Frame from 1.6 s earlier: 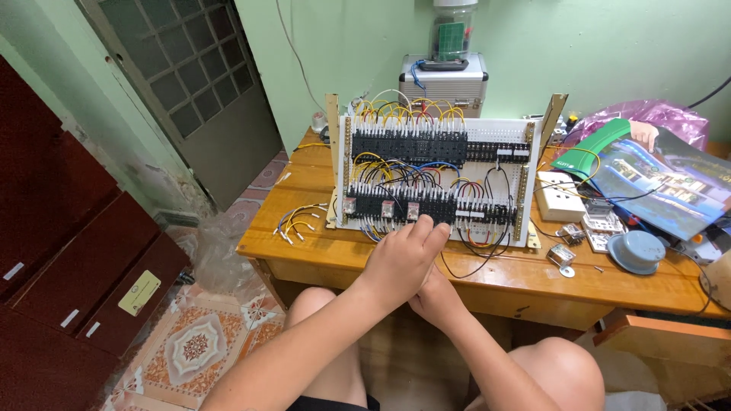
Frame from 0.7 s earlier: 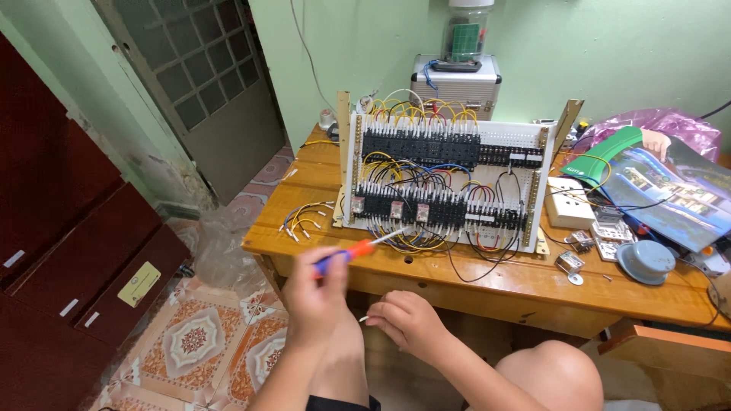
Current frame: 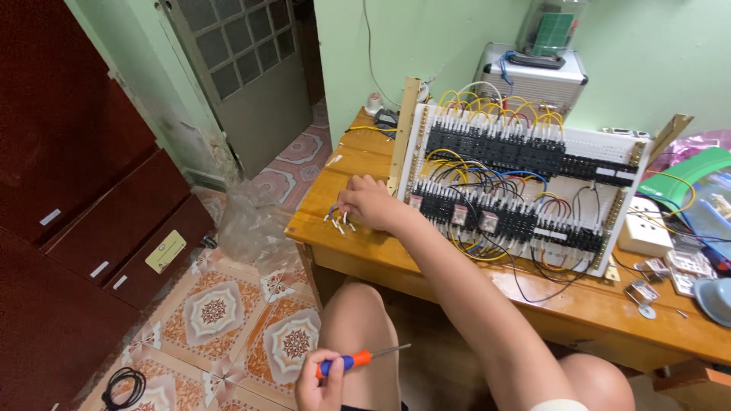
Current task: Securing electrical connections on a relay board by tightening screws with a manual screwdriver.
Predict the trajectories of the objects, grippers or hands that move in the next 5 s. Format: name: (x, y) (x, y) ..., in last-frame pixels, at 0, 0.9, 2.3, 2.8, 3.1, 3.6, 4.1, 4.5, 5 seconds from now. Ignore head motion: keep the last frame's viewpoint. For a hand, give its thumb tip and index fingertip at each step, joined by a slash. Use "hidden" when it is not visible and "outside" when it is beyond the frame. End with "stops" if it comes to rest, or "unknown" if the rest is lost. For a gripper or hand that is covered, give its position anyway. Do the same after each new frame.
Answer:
screwdriver with blue and orange handle: (361, 358) (354, 348) (396, 287) (396, 287) (397, 289) (397, 287) (399, 288) (403, 288) (405, 288)
left hand: (339, 360)/(339, 360) (329, 355)/(326, 344) (378, 282)/(369, 265) (378, 283)/(369, 267) (378, 283)/(369, 268) (380, 282)/(371, 268) (382, 283)/(373, 267) stops
right hand: (344, 206)/(343, 213) (438, 249)/(433, 241) (465, 244)/(463, 237) (461, 236)/(466, 234) (463, 231)/(464, 235) (460, 240)/(466, 233) (463, 244)/(466, 237) (462, 246)/(466, 237) (453, 249)/(457, 242)

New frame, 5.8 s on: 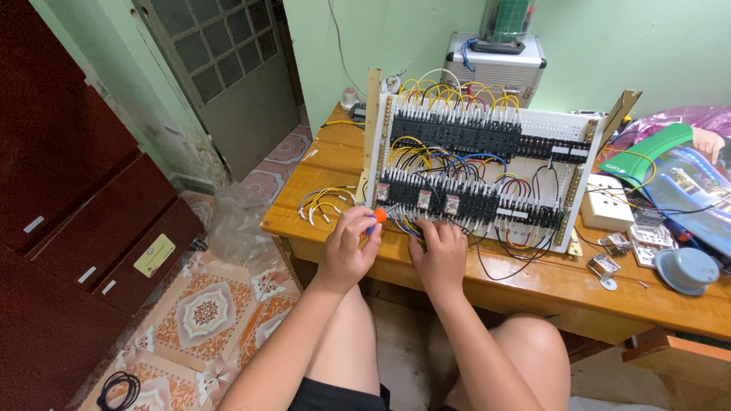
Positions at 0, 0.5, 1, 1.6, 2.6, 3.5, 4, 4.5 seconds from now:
screwdriver with blue and orange handle: (379, 217) (388, 217) (393, 214) (391, 214) (386, 215) (443, 229) (450, 227) hidden
short blue wire with white ferrules: hidden (404, 225) (405, 226) (405, 228) (408, 251) hidden hidden hidden
left hand: (379, 226)/(374, 220) (386, 232)/(391, 224) (404, 226)/(399, 214) (397, 219)/(387, 206) (388, 224)/(384, 190) (445, 238)/(440, 230) (448, 246)/(450, 244) (468, 235)/(468, 220)
right hand: (414, 239)/(418, 226) (414, 239)/(419, 226) (414, 239)/(419, 225) (413, 236)/(416, 223) (413, 254)/(416, 256) (430, 269)/(434, 268) (434, 269)/(435, 267) (437, 269)/(429, 250)

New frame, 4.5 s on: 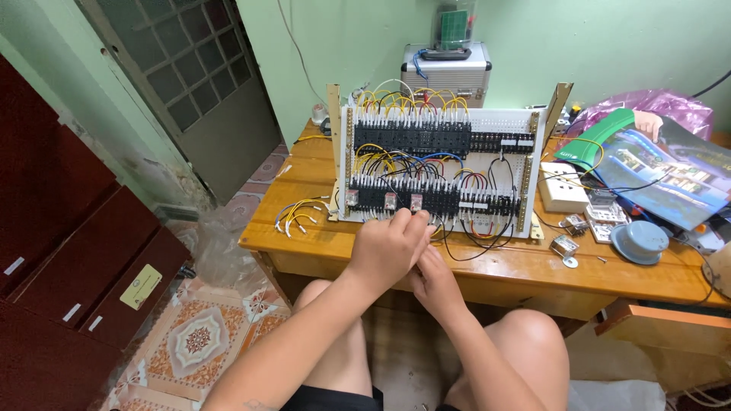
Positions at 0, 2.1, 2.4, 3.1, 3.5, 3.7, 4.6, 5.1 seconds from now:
screwdriver with blue and orange handle: hidden hidden (326, 341) (348, 230) (350, 220) (354, 218) stops
right hand: (410, 266)/(401, 249) (263, 217)/(266, 203) (316, 240)/(308, 234) (387, 236)/(388, 235) stops

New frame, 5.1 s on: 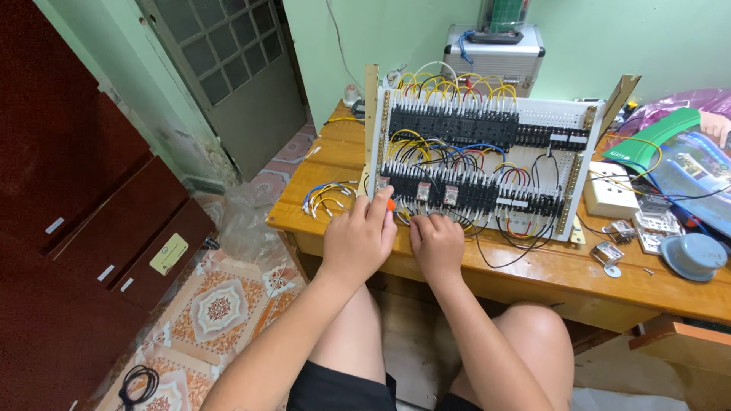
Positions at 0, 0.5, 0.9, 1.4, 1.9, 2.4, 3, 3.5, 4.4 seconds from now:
screwdriver with blue and orange handle: (391, 205) (392, 206) (389, 219) (433, 221) (466, 225) (447, 219) (324, 312) (357, 350) (367, 228)
short yellow wire with white ferrules: (404, 220) (406, 224) (419, 245) (437, 257) hidden hidden (380, 249) (308, 196) (331, 196)
left hand: (389, 217)/(390, 189) (400, 218)/(393, 182) (387, 229)/(387, 210) (430, 231)/(434, 217) (462, 234)/(479, 226) (461, 239)/(462, 214) (295, 319)/(309, 322) (333, 357)/(337, 355) (355, 240)/(348, 227)
right hand: (414, 223)/(415, 222) (412, 232)/(415, 231) (425, 246)/(428, 247) (448, 257)/(447, 256) (443, 250)/(442, 245) (437, 257)/(432, 250) (399, 242)/(384, 243) (314, 189)/(305, 189) (412, 226)/(409, 212)

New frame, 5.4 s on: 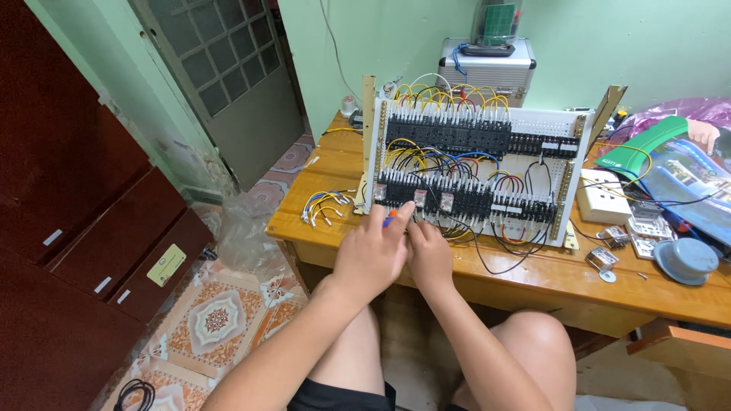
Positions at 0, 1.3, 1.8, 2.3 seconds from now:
screwdriver with blue and orange handle: (394, 215) (460, 225) (476, 228) (473, 225)
left hand: (402, 236)/(412, 206) (457, 243)/(459, 231) (486, 243)/(488, 233) (489, 249)/(492, 216)
right hand: (408, 239)/(406, 228) (442, 273)/(432, 270) stops

